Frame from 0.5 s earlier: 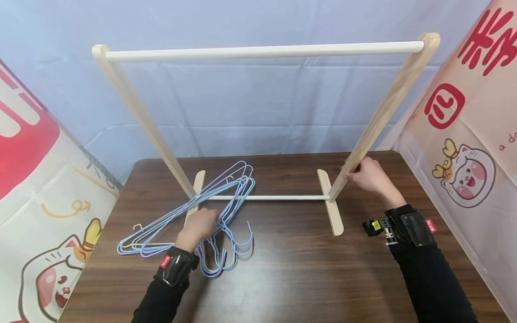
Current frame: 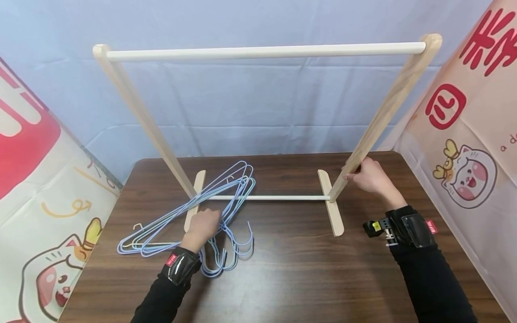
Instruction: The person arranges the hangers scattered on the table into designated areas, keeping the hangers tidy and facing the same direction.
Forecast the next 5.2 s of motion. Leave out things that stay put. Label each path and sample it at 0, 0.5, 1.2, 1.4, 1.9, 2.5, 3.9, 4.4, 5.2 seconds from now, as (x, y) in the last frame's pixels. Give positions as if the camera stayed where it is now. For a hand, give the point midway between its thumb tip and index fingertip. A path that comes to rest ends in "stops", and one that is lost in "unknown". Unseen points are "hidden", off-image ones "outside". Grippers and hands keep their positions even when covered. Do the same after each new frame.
blue wire hanger: (200, 211) (200, 211) (200, 207) (203, 204) (205, 202) (204, 198) (231, 158) (251, 145) (276, 134)
left hand: (224, 221) (224, 220) (221, 213) (219, 210) (213, 204) (207, 197) (235, 149) (256, 131) (286, 108)

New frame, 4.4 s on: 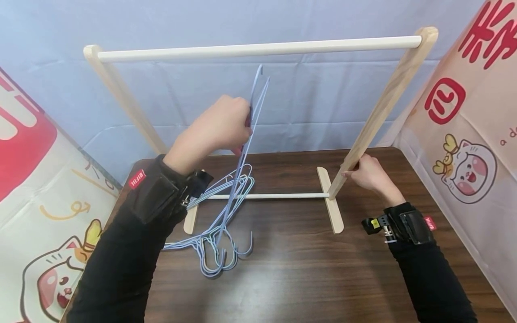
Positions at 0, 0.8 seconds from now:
blue wire hanger: (246, 144) (270, 133)
left hand: (251, 130) (280, 105)

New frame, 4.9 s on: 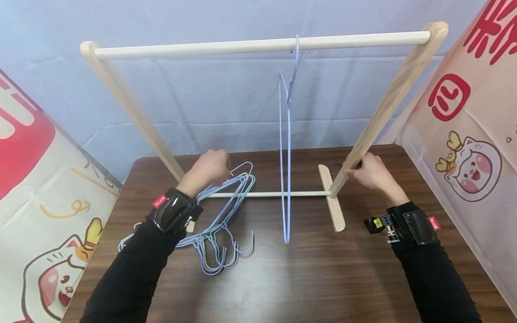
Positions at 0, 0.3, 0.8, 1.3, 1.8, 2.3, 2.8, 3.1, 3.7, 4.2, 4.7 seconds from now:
blue wire hanger: (205, 209) (205, 209) (205, 209) (205, 209) (205, 209) (205, 208) (203, 207) (201, 206) (202, 205) (201, 202) (202, 199)
left hand: (232, 176) (224, 188) (224, 205) (221, 219) (222, 222) (222, 223) (221, 221) (218, 218) (219, 210) (213, 205) (207, 202)

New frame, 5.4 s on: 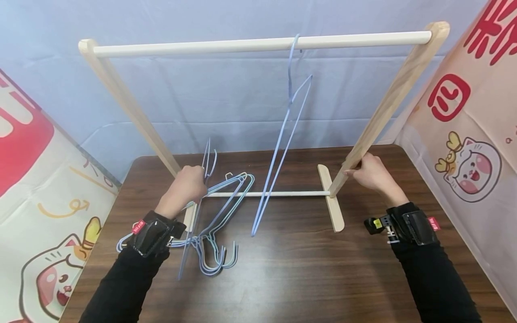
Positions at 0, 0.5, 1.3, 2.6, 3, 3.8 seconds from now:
blue wire hanger: (200, 195) (208, 186) (222, 172) (248, 145) (253, 138) (264, 137)
left hand: (207, 190) (214, 180) (225, 164) (251, 134) (257, 126) (271, 114)

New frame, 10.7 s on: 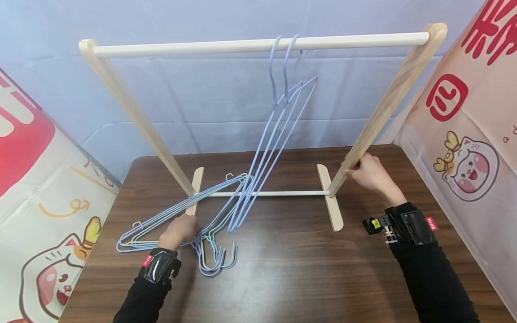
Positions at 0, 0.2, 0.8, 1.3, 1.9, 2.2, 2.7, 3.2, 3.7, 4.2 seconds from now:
blue wire hanger: (190, 218) (190, 218) (189, 217) (187, 216) (184, 216) (183, 214) (183, 211) (182, 209) (183, 205) (186, 199)
left hand: (198, 232) (198, 231) (199, 229) (196, 228) (195, 220) (197, 216) (195, 210) (191, 206) (189, 204) (188, 197)

